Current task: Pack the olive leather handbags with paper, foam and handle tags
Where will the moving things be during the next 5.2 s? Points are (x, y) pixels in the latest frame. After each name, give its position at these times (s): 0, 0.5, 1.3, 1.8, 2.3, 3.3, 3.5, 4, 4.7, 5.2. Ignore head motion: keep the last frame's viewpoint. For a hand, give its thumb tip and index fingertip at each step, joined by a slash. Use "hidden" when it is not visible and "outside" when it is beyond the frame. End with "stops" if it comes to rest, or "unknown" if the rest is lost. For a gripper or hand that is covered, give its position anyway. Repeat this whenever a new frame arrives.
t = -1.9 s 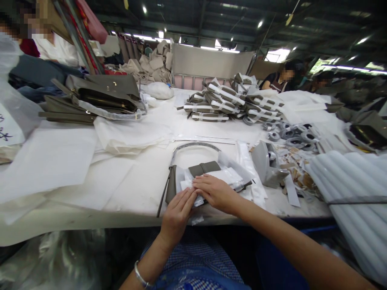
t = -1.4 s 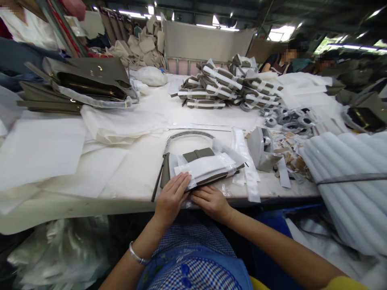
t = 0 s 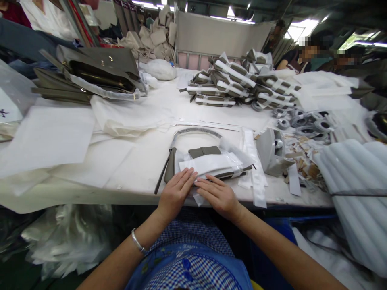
left hand: (189, 186)/(197, 174) (191, 186)/(194, 173) (190, 185)/(192, 173) (190, 185)/(190, 171) (187, 186)/(193, 175) (185, 187)/(195, 178) (183, 188)/(193, 183) (184, 188)/(195, 181) (182, 188)/(193, 183) (190, 184)/(190, 174)
right hand: (203, 194)/(196, 193) (202, 187)/(195, 188) (199, 179)/(195, 181) (197, 175)/(196, 176) (197, 174)/(196, 171) (289, 144)/(287, 146) (281, 143)/(279, 147) (301, 145)/(293, 150) (288, 179)/(288, 183) (250, 200)/(249, 200)

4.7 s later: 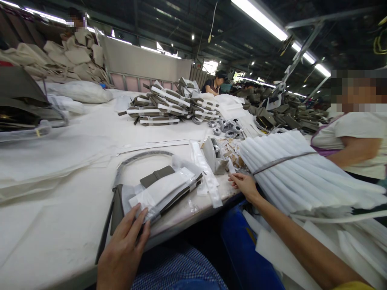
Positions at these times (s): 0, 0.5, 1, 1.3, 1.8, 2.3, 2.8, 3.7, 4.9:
white foam wrapping strip: (162, 191) (161, 191) (157, 191) (155, 191) (155, 192) (141, 198) (155, 194) (159, 194) (168, 190)
left hand: (137, 233)/(152, 218) (147, 223)/(145, 209) (143, 223)/(144, 210) (151, 226)/(144, 211) (148, 225)/(145, 212) (148, 225)/(143, 210) (148, 224)/(143, 210) (144, 224)/(150, 207) (146, 228)/(159, 211)
right hand: (229, 175)/(229, 177) (205, 209)/(206, 209) (155, 224)/(161, 210) (153, 222)/(153, 211) (158, 212)/(159, 213) (148, 212)/(150, 214) (141, 203)/(144, 189) (138, 199)/(130, 181) (164, 210)/(149, 192)

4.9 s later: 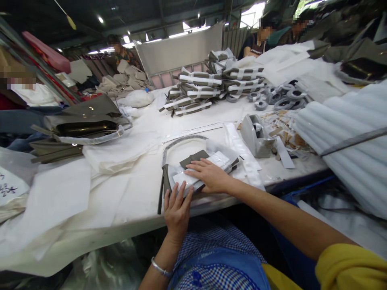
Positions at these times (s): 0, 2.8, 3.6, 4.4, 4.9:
olive leather handbag with wrapped handle: (198, 171) (187, 160) (184, 166) (185, 169) (186, 172)
white foam wrapping strip: (201, 172) (197, 156) (188, 179) (197, 179) (200, 181)
coiled strap in translucent wrap: hidden (245, 72) (159, 134) (160, 131) (163, 136)
left hand: (186, 199)/(194, 188) (144, 123)/(154, 134) (165, 115)/(166, 115) (158, 109)/(161, 115) (161, 115)/(161, 113)
right hand: (199, 188)/(185, 172) (242, 74)/(243, 73) (158, 134)/(165, 134) (235, 146)/(230, 143) (283, 156)/(286, 150)

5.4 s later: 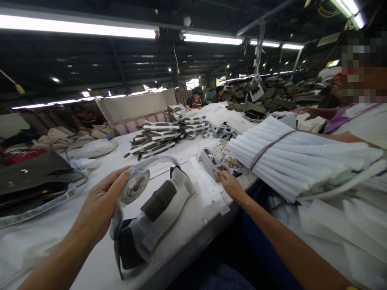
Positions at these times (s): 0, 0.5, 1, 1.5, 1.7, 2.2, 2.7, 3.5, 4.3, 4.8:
olive leather handbag with wrapped handle: (157, 216) (155, 218) (156, 217) (149, 220) (146, 224) (140, 229) (142, 226) (146, 225) (145, 226) (160, 212)
white foam wrapping strip: (166, 219) (164, 220) (165, 219) (155, 230) (153, 235) (148, 238) (150, 237) (151, 236) (140, 255) (155, 238)
coiled strap in translucent wrap: (135, 186) (131, 187) (130, 186) (131, 191) (131, 188) (126, 193) (129, 196) (135, 194) (134, 203) hidden
brown and white paper band: hidden (194, 182) (193, 174) (154, 195) (152, 199) (137, 196) (141, 191) (139, 185) (144, 188) (146, 191)
left hand: (131, 171)/(131, 164) (127, 173)/(130, 167) (128, 173)/(130, 167) (131, 176)/(136, 171) (136, 180)/(140, 173) (136, 185)/(143, 177) (136, 188)/(118, 164) (139, 187)/(139, 186) (142, 197)/(146, 185) (141, 196)/(145, 181)
right hand: (218, 172)/(212, 173) (195, 186)/(197, 184) (195, 180)/(196, 182) (166, 200)/(168, 203) (152, 197)/(153, 200) (139, 192)/(137, 197) (141, 188)/(141, 194) (149, 192)/(144, 184) unknown

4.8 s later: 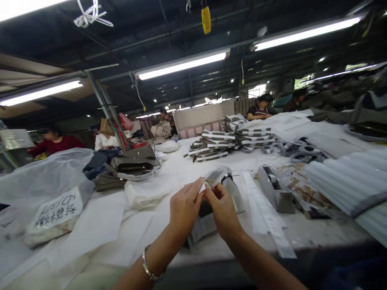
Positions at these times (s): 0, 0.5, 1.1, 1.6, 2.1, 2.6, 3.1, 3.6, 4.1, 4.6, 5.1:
olive leather handbag with wrapped handle: (212, 208) (210, 207) (205, 215) (208, 208) (207, 207) (206, 208) (203, 212) (200, 212) (202, 214) (202, 213) (205, 213)
white foam wrapping strip: (206, 226) (209, 224) (210, 224) (214, 215) (213, 214) (212, 215) (205, 220) stops
left hand: (199, 189)/(203, 178) (198, 196)/(204, 178) (205, 189)/(203, 179) (203, 190)/(198, 179) (202, 190)/(197, 179) (203, 188)/(197, 177) (204, 191)/(202, 180) (202, 194)/(202, 184) (202, 197)/(202, 186) stops
right hand: (205, 185)/(206, 189) (210, 186)/(208, 195) (205, 189)/(203, 191) (276, 181)/(280, 188) (286, 192)/(286, 195) (267, 198)/(266, 201) (208, 189)/(208, 197) (210, 193)/(207, 199) (207, 193)/(207, 191) (207, 194)/(207, 192) (205, 191)/(206, 186)

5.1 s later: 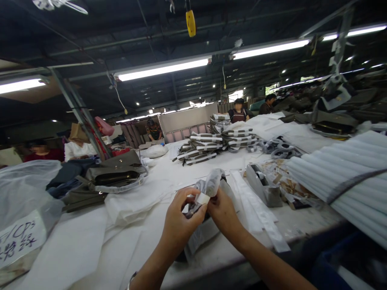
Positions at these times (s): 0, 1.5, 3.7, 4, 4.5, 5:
olive leather handbag with wrapped handle: (204, 222) (200, 214) (204, 208) stops
white foam wrapping strip: (206, 231) (209, 219) (220, 206) hidden hidden hidden
coiled strap in translucent wrap: (195, 205) (181, 206) (187, 203) stops
brown and white paper band: (203, 199) (190, 194) (194, 197) stops
brown hang tag with string: hidden hidden (287, 173) (258, 190) (254, 216) (255, 203)
left hand: (202, 206)/(199, 195) (185, 212)/(166, 197) (214, 213)/(212, 205) (246, 183)/(242, 174) (248, 177)/(251, 180) (258, 182)/(258, 185)
right hand: (202, 198)/(202, 192) (239, 199)/(236, 200) (285, 160)/(282, 162) (274, 160)/(274, 164) (270, 169)/(267, 173) (280, 173)/(277, 176)

